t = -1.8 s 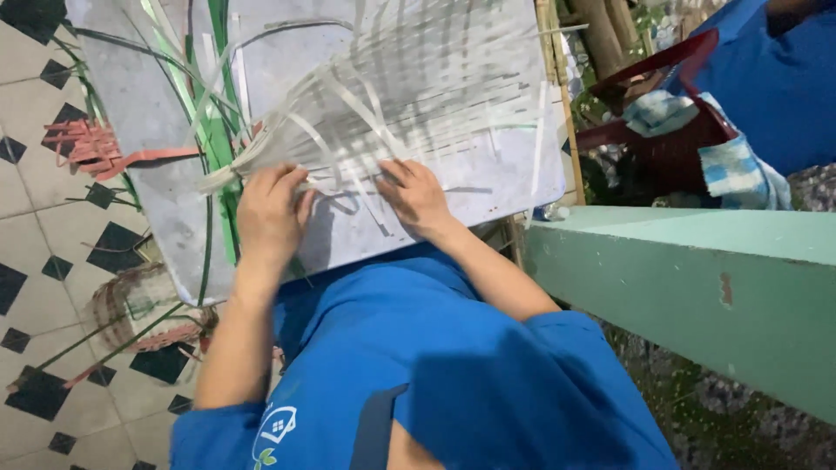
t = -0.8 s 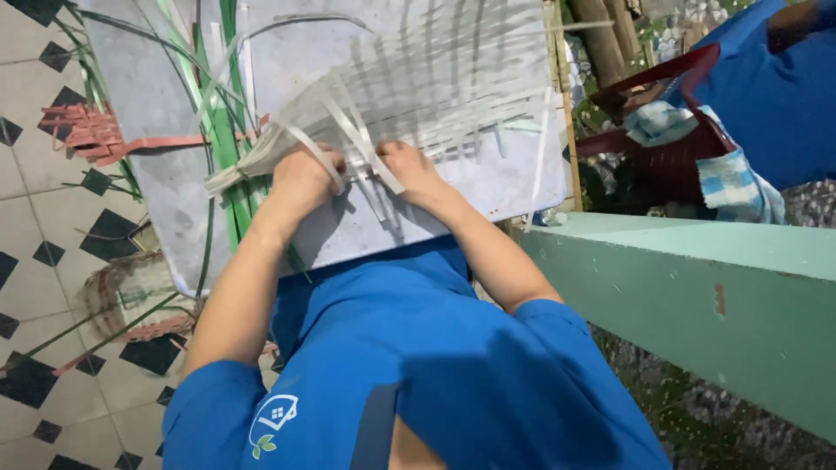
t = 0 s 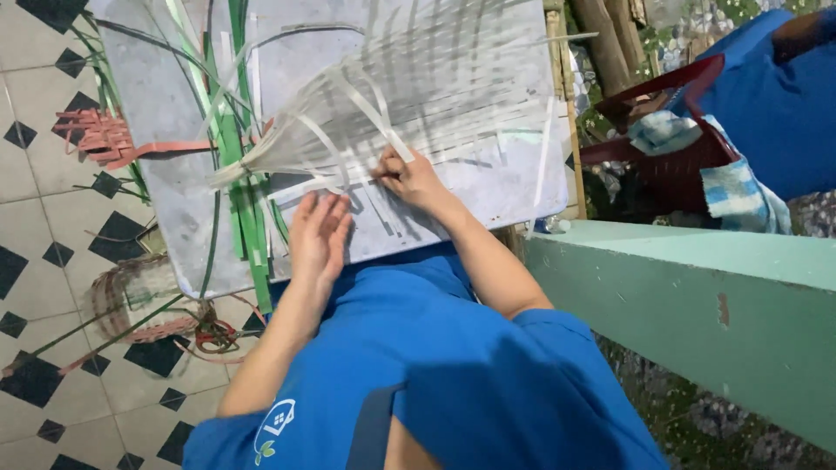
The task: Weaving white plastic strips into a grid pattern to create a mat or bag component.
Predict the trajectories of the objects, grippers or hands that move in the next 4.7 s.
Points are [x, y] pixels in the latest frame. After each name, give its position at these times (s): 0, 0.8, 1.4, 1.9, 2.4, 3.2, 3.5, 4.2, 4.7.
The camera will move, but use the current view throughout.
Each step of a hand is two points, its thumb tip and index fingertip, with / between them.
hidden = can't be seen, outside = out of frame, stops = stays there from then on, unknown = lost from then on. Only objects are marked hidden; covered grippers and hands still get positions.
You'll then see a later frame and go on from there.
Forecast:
white woven plastic mat: [415, 91] [425, 91] [416, 99] [419, 112] [422, 114] [420, 116] [424, 115] [402, 84] [414, 97]
single white plastic strip: [350, 178] [365, 177] [359, 178] [363, 182] [375, 190] [370, 187] [375, 194] [373, 189] [358, 191]
left hand: [326, 200]/[314, 193] [319, 150]/[308, 140] [313, 159]/[316, 149] [342, 154]/[342, 150] [348, 162]/[351, 163] [345, 161]/[346, 151] [329, 163]/[339, 174] [327, 162]/[330, 175] [325, 162]/[333, 174]
right hand: [380, 180]/[381, 176] [381, 175]/[377, 164] [404, 182]/[397, 171] [375, 176]/[374, 171] [398, 196]/[400, 191] [421, 186]/[427, 186] [407, 208]/[406, 203] [425, 219]/[417, 199] [426, 235]/[420, 226]

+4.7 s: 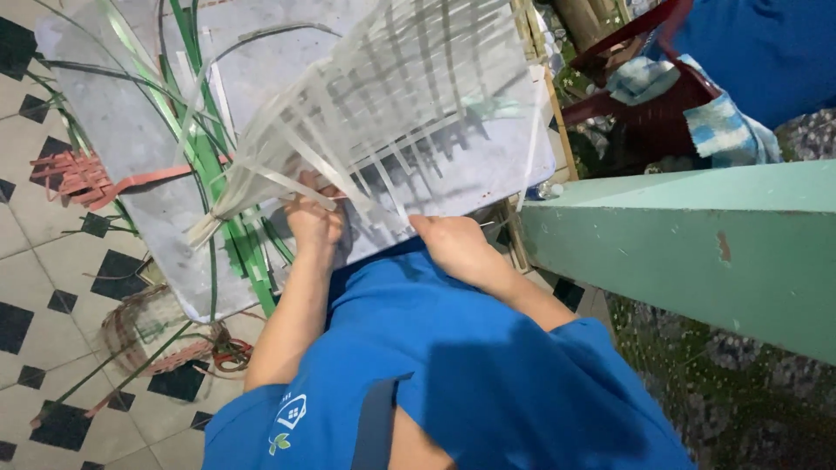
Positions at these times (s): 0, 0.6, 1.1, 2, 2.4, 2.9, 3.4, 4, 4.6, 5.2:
single white plastic strip: [346, 197] [356, 200] [356, 195] [350, 193] [341, 193] [341, 199] [334, 180] [343, 185] [333, 181] [317, 185]
left hand: [308, 174]/[317, 184] [324, 188]/[326, 195] [316, 187]/[315, 185] [328, 184]/[338, 165] [312, 206]/[332, 183] [339, 181]/[345, 176] [334, 165]/[344, 150] [372, 186]/[367, 170] [345, 184]/[351, 177] [323, 169]/[340, 131]
right hand: [420, 230]/[413, 222] [412, 193]/[413, 186] [407, 188]/[400, 181] [404, 189]/[387, 167] [399, 200]/[375, 170] [390, 211]/[370, 174] [387, 203]/[374, 170] [414, 190]/[406, 182] [417, 169]/[411, 149] [391, 182]/[372, 149]

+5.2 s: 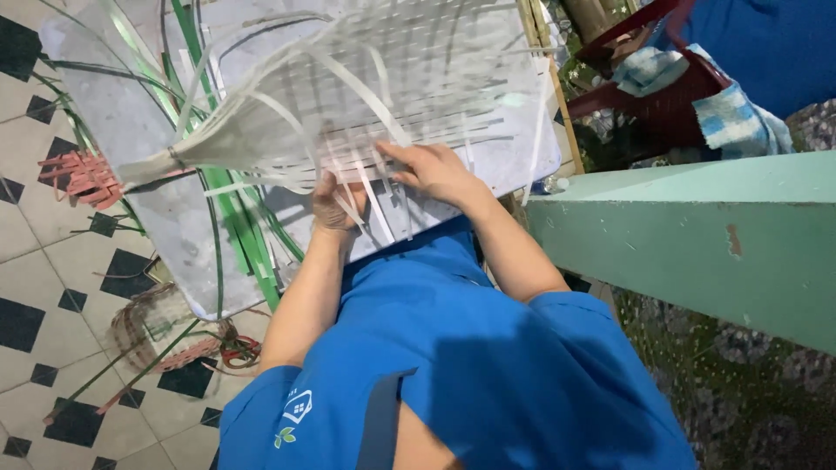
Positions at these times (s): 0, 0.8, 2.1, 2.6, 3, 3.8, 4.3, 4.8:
white woven plastic mat: [372, 91] [391, 97] [393, 103] [398, 105] [397, 99] [392, 94] stops
single white plastic strip: [320, 181] [337, 174] [348, 177] [347, 179] [351, 175] [344, 174] [349, 178] [351, 176]
left hand: [326, 165]/[343, 126] [352, 176]/[353, 172] [349, 168]/[356, 152] [351, 159]/[353, 168] [351, 161]/[364, 147] [349, 168]/[353, 149] [357, 169]/[369, 182] [346, 167]/[347, 149]
right hand: [395, 178]/[375, 144] [422, 187]/[417, 182] [414, 183]/[416, 170] [423, 204]/[410, 179] [431, 215]/[432, 208] [438, 179]/[446, 160] [425, 205]/[424, 184] [429, 206]/[428, 195]

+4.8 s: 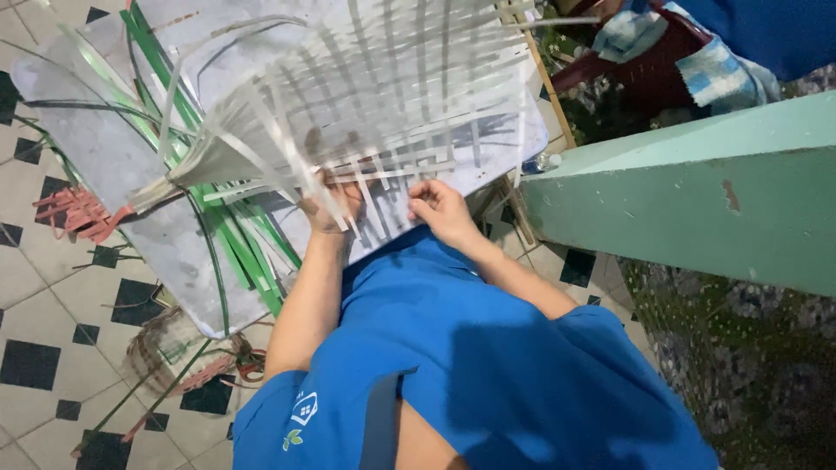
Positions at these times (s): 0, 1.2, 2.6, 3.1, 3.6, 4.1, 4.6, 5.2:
white woven plastic mat: [366, 91] [373, 85] [384, 81] [384, 76] [383, 81] [381, 81] [376, 77] [375, 77]
single white plastic strip: [329, 181] [359, 166] [369, 152] [370, 149] [374, 152] [372, 153] [367, 149] [364, 149]
left hand: [323, 174]/[321, 156] [389, 162]/[373, 153] [389, 152]/[363, 139] [391, 147]/[362, 144] [391, 155]/[369, 146] [393, 155]/[371, 149] [393, 161]/[368, 154] [400, 158]/[376, 149]
right hand: [413, 202]/[411, 191] [408, 164]/[405, 168] [413, 201]/[404, 158] [415, 202]/[402, 164] [461, 155]/[440, 149] [461, 142]/[452, 140] [430, 128]/[426, 132] [412, 125]/[416, 134]

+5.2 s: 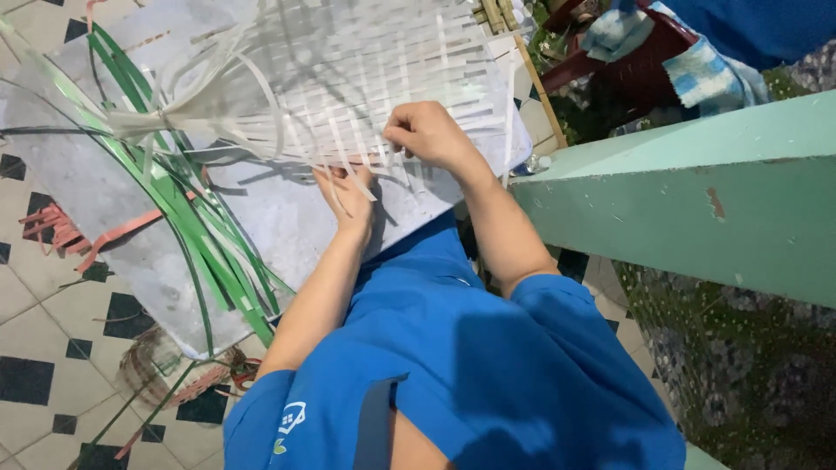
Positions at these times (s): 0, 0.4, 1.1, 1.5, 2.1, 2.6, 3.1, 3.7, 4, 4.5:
white woven plastic mat: [346, 86] [351, 78] [354, 80] [356, 79] [357, 76] [353, 70] [352, 70] [352, 64] [352, 66] [359, 57]
single white plastic strip: [340, 159] [344, 153] [358, 164] [360, 159] [362, 153] [360, 149] [360, 147] [362, 145] [363, 147] [366, 136]
left hand: [377, 167]/[352, 159] [371, 154]/[328, 140] [360, 164]/[337, 150] [376, 152]/[335, 141] [379, 159]/[326, 140] [374, 160]/[322, 142] [378, 150]/[348, 132] [407, 146]/[362, 125] [375, 139]/[371, 141] [366, 151]/[362, 136]
right hand: [386, 134]/[391, 143] [362, 185]/[367, 180] [400, 172]/[399, 168] [395, 173]/[396, 167] [400, 170]/[387, 131] [389, 155]/[387, 130] [403, 153]/[392, 136] [402, 155]/[400, 138] [406, 158]/[407, 152] [399, 147]/[406, 145]

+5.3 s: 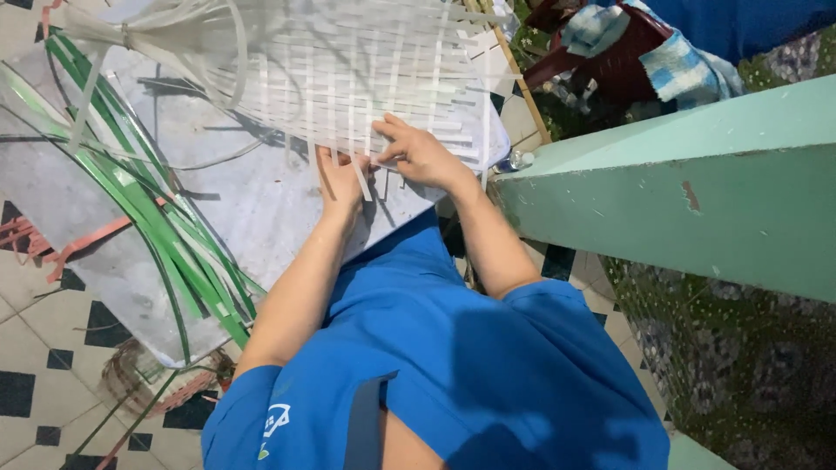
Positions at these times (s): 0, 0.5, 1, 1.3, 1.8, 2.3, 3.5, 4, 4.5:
right hand: [401, 163]/[377, 160] [373, 203]/[369, 161] [407, 160]/[397, 160] [408, 171]/[408, 170] [412, 156]/[420, 163] [361, 170]/[373, 171] [392, 163]/[371, 132] [400, 149]/[382, 129] [402, 159]/[380, 140]

